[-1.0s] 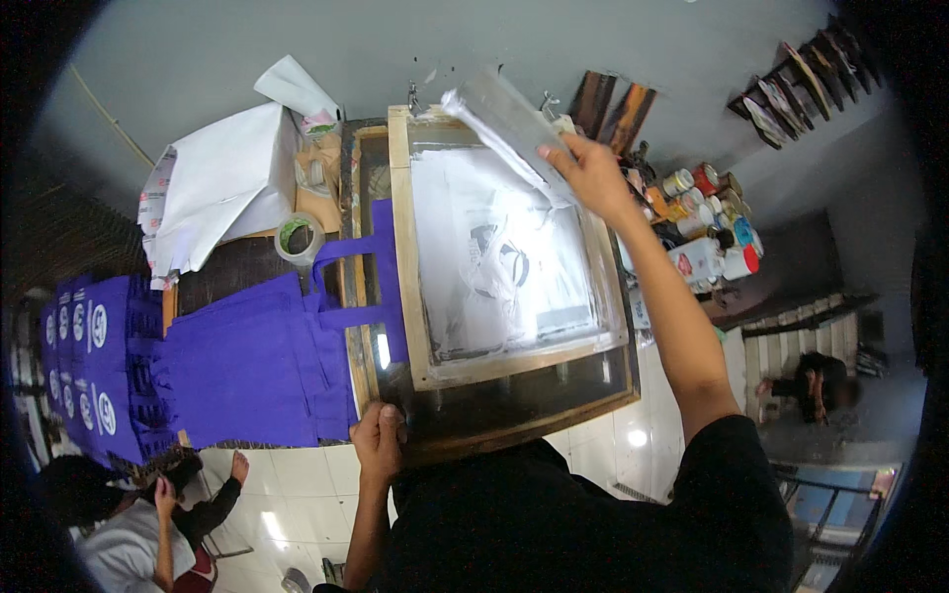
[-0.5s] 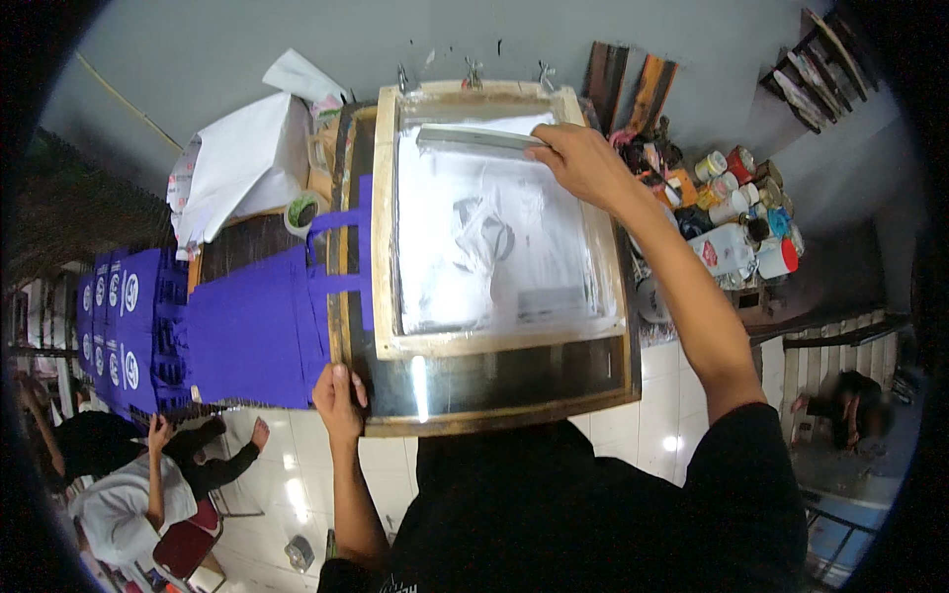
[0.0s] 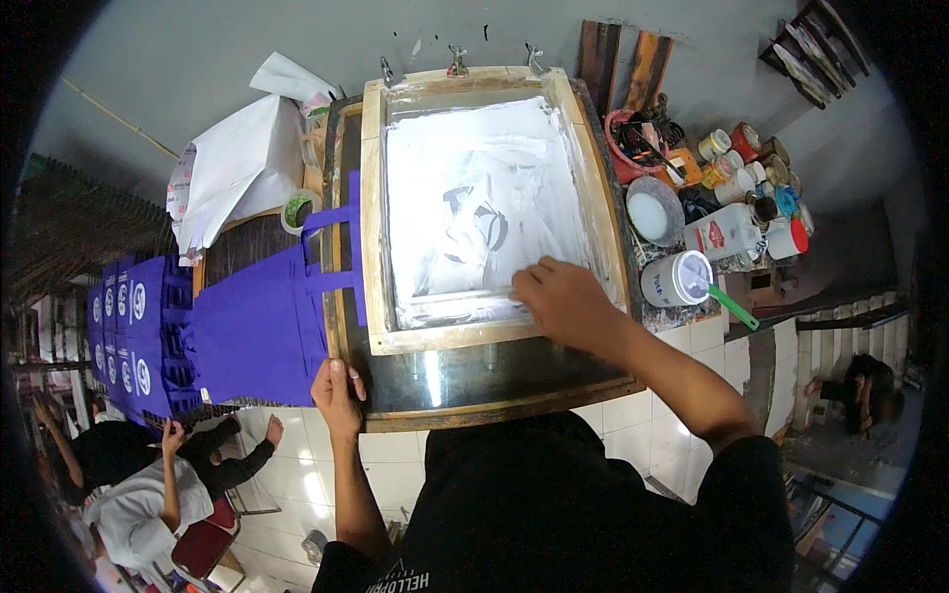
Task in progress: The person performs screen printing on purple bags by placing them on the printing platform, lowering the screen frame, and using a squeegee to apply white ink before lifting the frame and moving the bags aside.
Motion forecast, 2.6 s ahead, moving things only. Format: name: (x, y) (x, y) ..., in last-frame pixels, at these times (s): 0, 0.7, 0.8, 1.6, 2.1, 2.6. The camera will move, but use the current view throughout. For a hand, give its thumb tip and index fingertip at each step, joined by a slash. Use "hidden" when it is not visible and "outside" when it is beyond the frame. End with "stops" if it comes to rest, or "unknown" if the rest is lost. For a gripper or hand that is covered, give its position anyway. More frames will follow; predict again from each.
ink-covered metal squeegee: (467, 307) (459, 102) (456, 113) (474, 202) (484, 304) (479, 237)
wooden screen printing frame: (486, 211) (486, 211) (486, 211) (486, 211) (486, 211) (487, 176)
left hand: (334, 359)/(352, 375) (352, 200)/(350, 200) (394, 131)/(384, 112) (431, 206)/(419, 197) (433, 326)/(425, 301) (428, 334)/(281, 287)
right hand: (517, 297)/(526, 289) (496, 107)/(503, 97) (491, 124)/(502, 114) (501, 208)/(533, 199) (521, 308)/(540, 291) (566, 252)/(579, 230)

